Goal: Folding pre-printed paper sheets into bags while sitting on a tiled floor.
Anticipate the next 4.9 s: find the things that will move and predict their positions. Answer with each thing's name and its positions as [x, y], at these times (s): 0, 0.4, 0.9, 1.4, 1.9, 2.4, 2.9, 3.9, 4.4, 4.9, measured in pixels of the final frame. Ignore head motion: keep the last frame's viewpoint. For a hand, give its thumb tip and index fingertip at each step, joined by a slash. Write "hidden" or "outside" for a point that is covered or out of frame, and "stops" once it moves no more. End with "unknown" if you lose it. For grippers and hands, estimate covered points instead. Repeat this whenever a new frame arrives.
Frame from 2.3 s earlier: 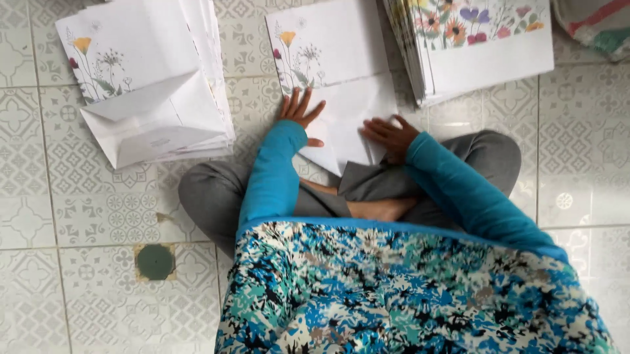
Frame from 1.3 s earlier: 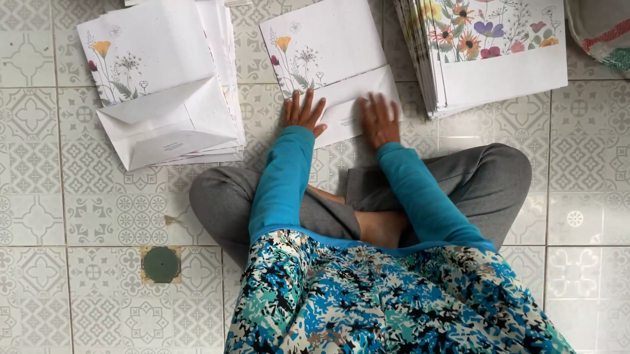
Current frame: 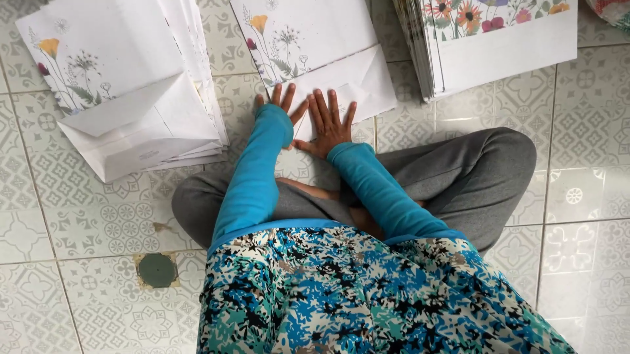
white floral paper bag: [313, 57] [308, 60] [304, 59] [236, 83] outside [24, 56] [65, 99] stops
white floral paper bag: [502, 34] [502, 34] [502, 34] [502, 34] [502, 34] [502, 34] [502, 34] [385, 94] [338, 135] [342, 121]
left hand: [291, 143]/[307, 99] [284, 145]/[301, 95] [292, 81]/[258, 74] [270, 92]/[227, 76] [124, 141]/[120, 125] [134, 103]/[96, 90] [177, 98]/[149, 72] [348, 174]/outside [385, 165]/[317, 33] [398, 144]/[315, 57]
right hand: [292, 142]/[310, 95] [344, 92]/[354, 64] [350, 87]/[389, 51] [334, 87]/[371, 68] [152, 63]/[187, 32] [179, 69]/[191, 31] [373, 44]/[381, 11] [416, 47]/[381, 45] [375, 241]/[323, 237] [380, 211]/[383, 158]

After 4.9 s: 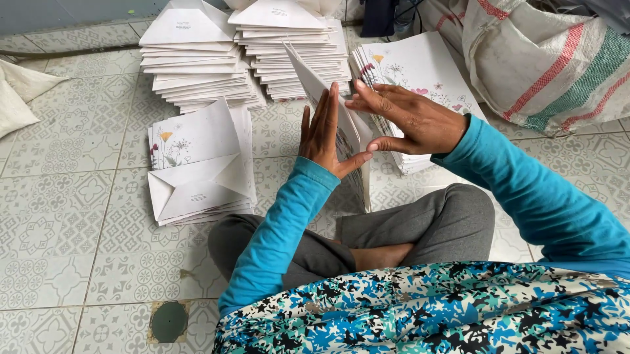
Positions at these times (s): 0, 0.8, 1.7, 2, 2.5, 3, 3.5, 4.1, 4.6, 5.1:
white floral paper bag: [345, 126] [353, 108] [355, 115] [366, 116] [361, 129] [365, 142] [359, 141] [358, 139] [363, 135] [364, 134]
left hand: [374, 150]/[333, 93] [325, 139]/[326, 129] [309, 153]/[303, 133] [313, 156]/[317, 154] [316, 166]/[325, 132] [332, 204]/[333, 134] [337, 200]/[336, 138] [334, 198]/[332, 177] [328, 184]/[324, 182] [319, 181]/[314, 182]
right hand: [366, 147]/[354, 81] [390, 108]/[354, 107] [396, 139]/[397, 129] [395, 170]/[346, 156] [400, 139]/[383, 121] [386, 196]/[376, 132] [385, 192]/[368, 142] [358, 198]/[352, 170] [349, 188]/[345, 180] [349, 184]/[346, 179]

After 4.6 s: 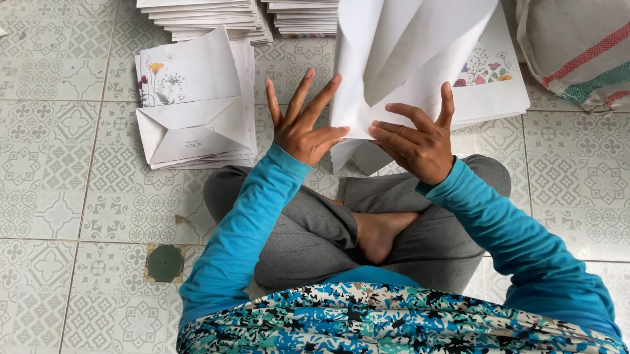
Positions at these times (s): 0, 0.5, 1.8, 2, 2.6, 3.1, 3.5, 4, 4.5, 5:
white floral paper bag: [399, 74] [399, 73] [391, 70] [388, 69] [377, 57] [389, 71] [420, 101] [414, 135] [384, 140] [385, 153]
left hand: [351, 128]/[346, 125] [341, 123]/[334, 124] [387, 135]/[393, 137] [387, 134]/[395, 138] [385, 132]/[391, 117] [346, 105]/[311, 77] [363, 105]/[360, 99] [374, 125]/[385, 109] [374, 141]/[395, 124] [374, 147]/[379, 128]
right hand: [373, 136]/[370, 126] [374, 130]/[372, 125] [436, 105]/[415, 85] [438, 105]/[419, 86] [409, 115]/[407, 96] [443, 116]/[440, 104] [423, 96]/[423, 42] [420, 103]/[416, 79] [414, 132]/[410, 117] [408, 131]/[411, 123]

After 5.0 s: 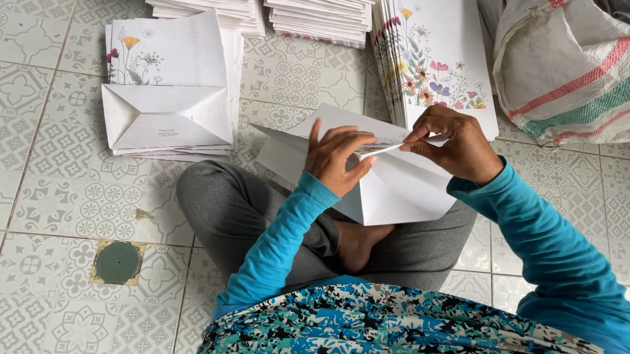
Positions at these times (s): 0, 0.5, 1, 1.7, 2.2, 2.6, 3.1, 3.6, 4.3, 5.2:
white floral paper bag: [379, 167] [387, 166] [386, 165] [393, 137] [388, 61] [401, 64] [408, 74] [414, 98] [408, 91] [401, 79]
left hand: [369, 159]/[377, 142] [361, 150]/[370, 148] [363, 148]/[366, 151] [331, 88]/[332, 85] [400, 149]/[371, 85] [402, 141]/[388, 126] [365, 125]/[371, 112] [349, 114]/[359, 92] [351, 154]/[369, 121] [375, 131]/[365, 131]
right hand: [405, 149]/[408, 141] [404, 140]/[408, 144] [407, 136]/[411, 142] [438, 103]/[448, 72] outside [429, 134]/[389, 80] [439, 121]/[406, 105] [452, 141]/[441, 133] [396, 164]/[413, 112] [380, 143]/[376, 125]

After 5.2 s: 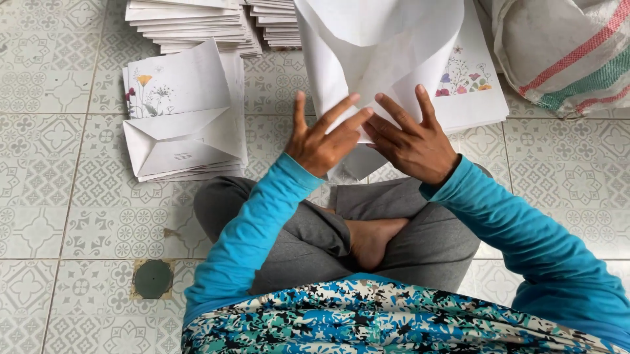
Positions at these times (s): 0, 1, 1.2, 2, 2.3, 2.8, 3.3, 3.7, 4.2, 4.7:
white floral paper bag: [376, 74] [365, 65] [366, 65] [358, 54] [357, 53] [360, 74] [392, 103] [398, 126] [347, 113] [326, 122]
left hand: [358, 127]/[351, 128] [378, 133]/[383, 135] [375, 127]/[390, 128] [378, 123]/[379, 109] [376, 126]/[377, 112] [298, 88]/[267, 74] [337, 101]/[334, 100] [331, 106]/[331, 96] [301, 118]/[303, 112] [283, 166]/[284, 139]
right hand: [370, 137]/[361, 121] [432, 95]/[403, 76] [429, 92]/[406, 77] [408, 106]/[393, 89] [399, 110]/[390, 102] [430, 106]/[417, 100] [388, 78]/[367, 41] [373, 72]/[372, 62] [392, 121]/[382, 83] [368, 139]/[371, 116]

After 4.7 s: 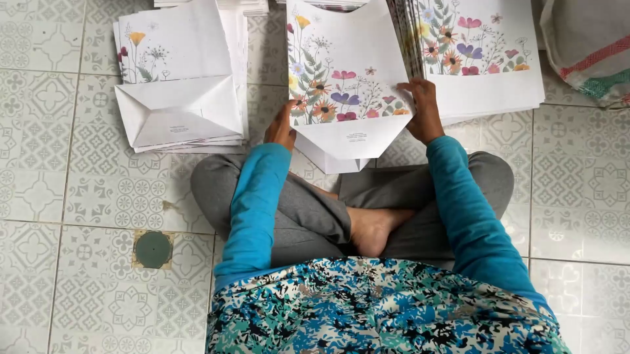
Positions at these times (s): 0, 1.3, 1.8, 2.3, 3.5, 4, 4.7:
white floral paper bag: [346, 84] [340, 101] [340, 109] [345, 107] [336, 117] [337, 116] [331, 112]
left hand: [294, 131]/[296, 101] [283, 145]/[296, 107] [296, 138]/[303, 129] [298, 133]/[306, 120] [302, 131]/[294, 126] [322, 135]/[315, 114] [348, 137]/[352, 118]
right hand: [395, 109]/[402, 81] [384, 143]/[393, 107] [385, 143]/[383, 124] [383, 132]/[386, 116] [378, 129]/[389, 114] [362, 130]/[371, 109] [353, 144]/[356, 123]

